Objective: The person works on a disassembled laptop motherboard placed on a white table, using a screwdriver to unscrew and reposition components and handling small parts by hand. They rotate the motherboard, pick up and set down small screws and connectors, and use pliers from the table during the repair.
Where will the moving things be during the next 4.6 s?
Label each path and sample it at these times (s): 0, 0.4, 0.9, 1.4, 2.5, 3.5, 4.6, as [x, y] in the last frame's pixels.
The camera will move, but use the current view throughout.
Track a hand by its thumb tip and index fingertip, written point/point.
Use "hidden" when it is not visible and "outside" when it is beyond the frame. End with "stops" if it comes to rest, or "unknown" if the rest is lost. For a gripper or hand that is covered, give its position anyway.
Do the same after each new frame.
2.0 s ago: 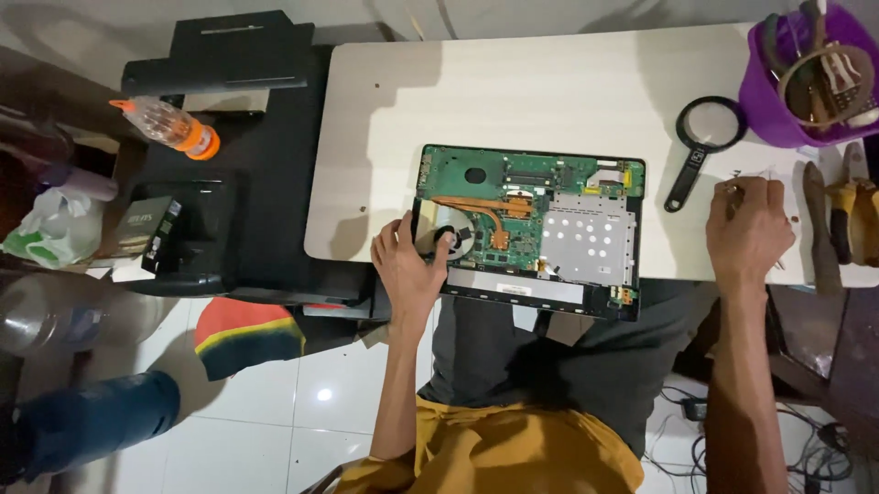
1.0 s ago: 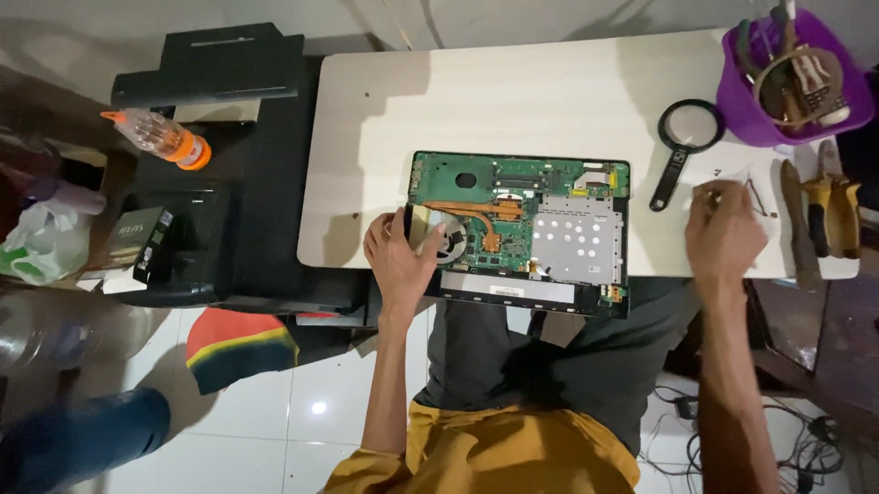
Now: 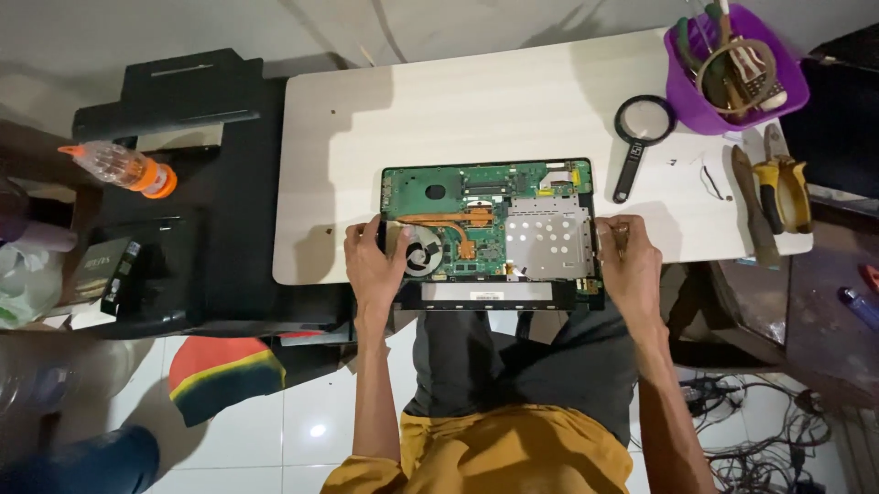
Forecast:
small brass-coloured screwdriver: [618, 236] [626, 298] [609, 300] [614, 302] [623, 295] hidden hidden
left hand: [406, 230]/[380, 217] [394, 180]/[380, 172] [390, 176]/[388, 168] [382, 174]/[383, 169] [396, 204]/[381, 196] [372, 201]/[374, 197] [355, 210]/[380, 200]
right hand: [606, 225]/[604, 222] [617, 290]/[616, 291] [594, 297]/[592, 298] [597, 294]/[594, 295] [610, 279]/[606, 282] stops

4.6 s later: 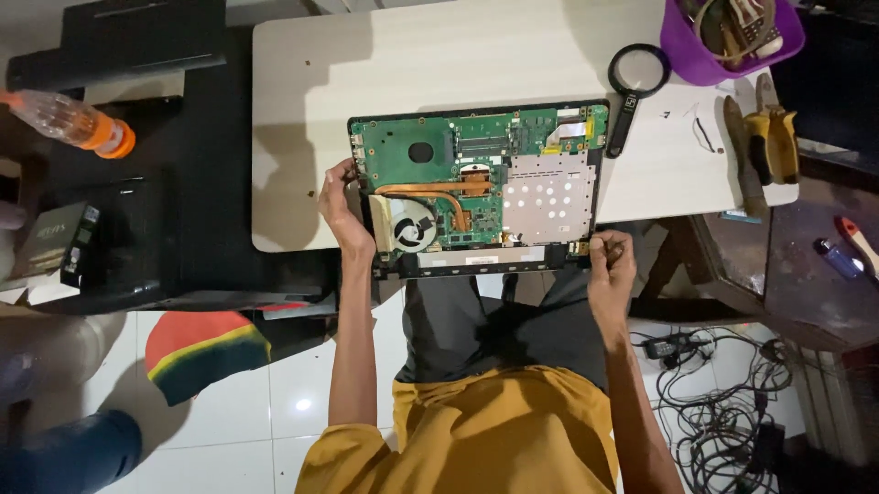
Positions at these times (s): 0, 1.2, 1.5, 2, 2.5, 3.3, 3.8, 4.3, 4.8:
left hand: [331, 171]/[358, 160] [362, 179]/[360, 167] [364, 179]/[361, 164] [365, 182]/[364, 165] [364, 184]/[363, 168] [360, 175]/[360, 166] stops

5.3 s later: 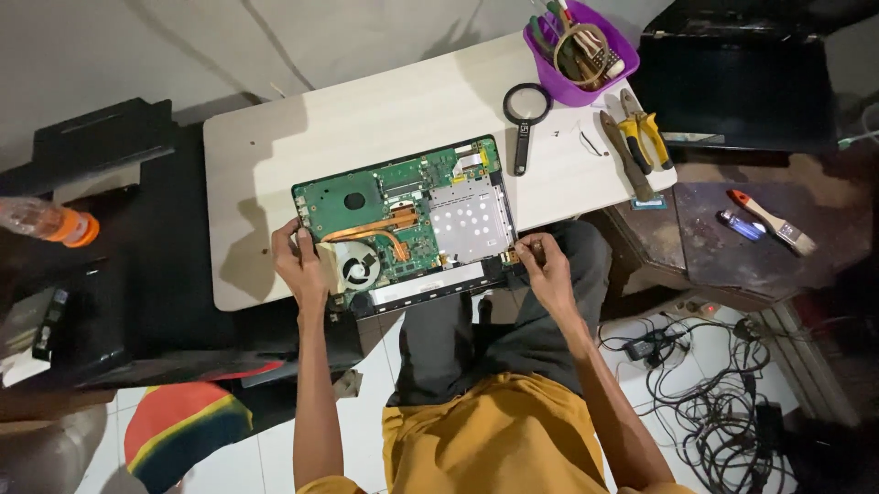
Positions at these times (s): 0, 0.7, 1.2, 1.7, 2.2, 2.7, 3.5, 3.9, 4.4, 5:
small brass-coloured screwdriver: hidden [535, 246] [539, 241] [530, 199] [532, 184] [516, 173] [499, 184] [495, 190] [494, 192] [501, 189]
left hand: [297, 229]/[299, 218] [298, 221]/[300, 208] [300, 217]/[300, 211] [304, 217]/[303, 209] [307, 220]/[309, 212] [436, 188]/[436, 180] [462, 194]/[466, 177] [457, 189]/[464, 175] [465, 191]/[465, 181] [466, 188]/[464, 177]
right hand: [521, 245]/[520, 246] [520, 243]/[521, 242] [523, 233]/[525, 231] [506, 194]/[508, 191] [512, 181]/[511, 175] [498, 174]/[497, 170] [486, 183]/[480, 178] [484, 189]/[475, 181] [481, 190]/[480, 184] [488, 177]/[482, 170]

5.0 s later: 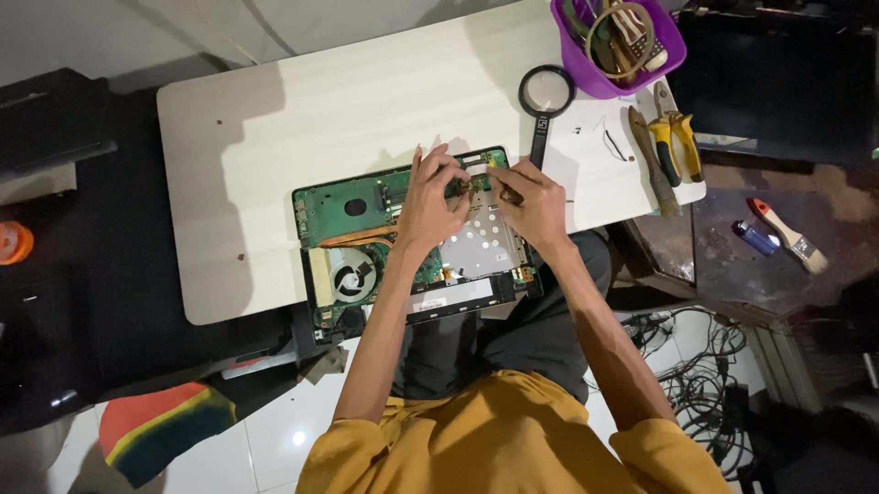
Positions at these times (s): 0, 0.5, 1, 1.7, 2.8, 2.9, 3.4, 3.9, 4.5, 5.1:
small brass-coloured screwdriver: [510, 196] [506, 193] [510, 198] [550, 180] [534, 170] [539, 171] [536, 172] [532, 169] [529, 156] [518, 144]
left hand: [470, 192]/[468, 181] [473, 186]/[474, 174] [472, 181]/[477, 182] [473, 182]/[470, 186] [469, 177]/[469, 177] [467, 176]/[469, 176] [470, 177]/[472, 178] [471, 178]/[473, 182] [478, 186]/[475, 188] [457, 170]/[468, 164]
right hand: [495, 182]/[489, 173] [485, 184]/[482, 176] [487, 186]/[477, 185] [593, 158]/[552, 163] [513, 170]/[516, 160] [517, 169]/[520, 165] [515, 172]/[519, 169] [514, 170]/[510, 172] [513, 165]/[558, 125] [507, 155]/[550, 110]

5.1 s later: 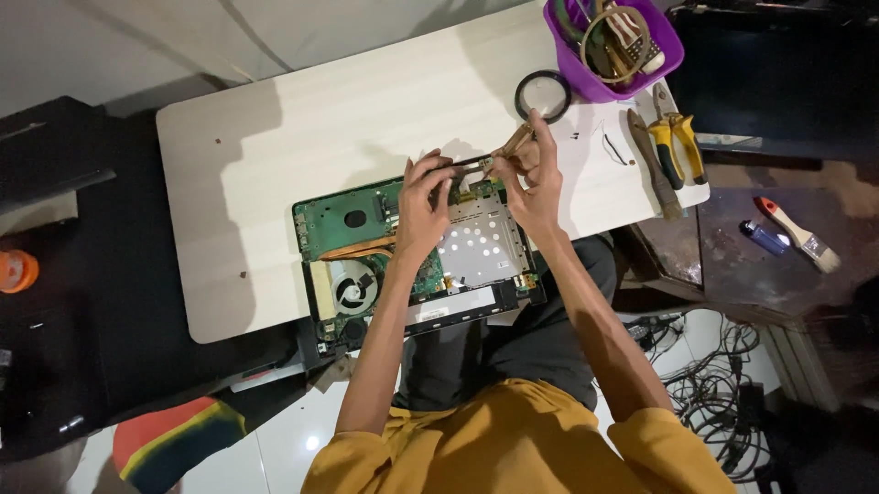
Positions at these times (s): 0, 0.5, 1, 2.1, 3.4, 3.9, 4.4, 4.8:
small brass-coloured screwdriver: [510, 147] [502, 153] [498, 154] [486, 168] [472, 160] stops
left hand: [451, 176]/[462, 169] [440, 186]/[459, 178] [453, 193]/[465, 183] [482, 196]/[471, 193] [473, 184]/[477, 176] stops
right hand: [500, 158]/[540, 112] [491, 163]/[513, 121] [490, 166]/[510, 127] [475, 179]/[493, 143] [471, 171]/[472, 160] [466, 176]/[477, 169] stops

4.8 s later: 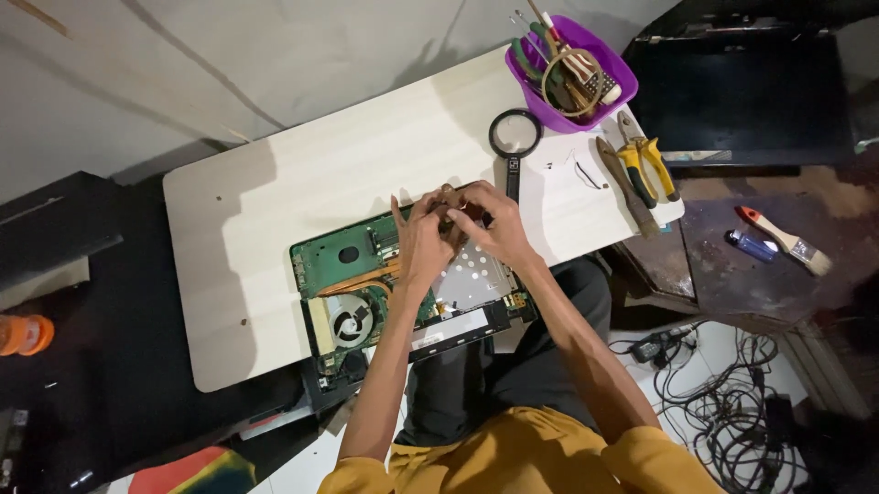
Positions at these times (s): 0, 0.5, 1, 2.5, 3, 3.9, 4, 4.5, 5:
small brass-coloured screwdriver: [450, 200] [452, 195] [453, 196] [453, 200] [448, 195] [466, 182] [466, 182] [458, 195] hidden
left hand: [462, 219]/[456, 214] [462, 219]/[460, 220] [459, 218]/[456, 219] [459, 223]/[458, 219] [457, 232]/[455, 220] [385, 196]/[380, 181] [383, 196]/[377, 180] [354, 201]/[362, 175] [356, 198]/[364, 174]
right hand: [448, 213]/[456, 204] [451, 208]/[459, 202] [454, 209]/[457, 202] [451, 213]/[454, 203] [451, 209]/[450, 203] [464, 194]/[450, 164] [465, 192]/[453, 162] [447, 202]/[449, 184] [463, 194]/[468, 176]

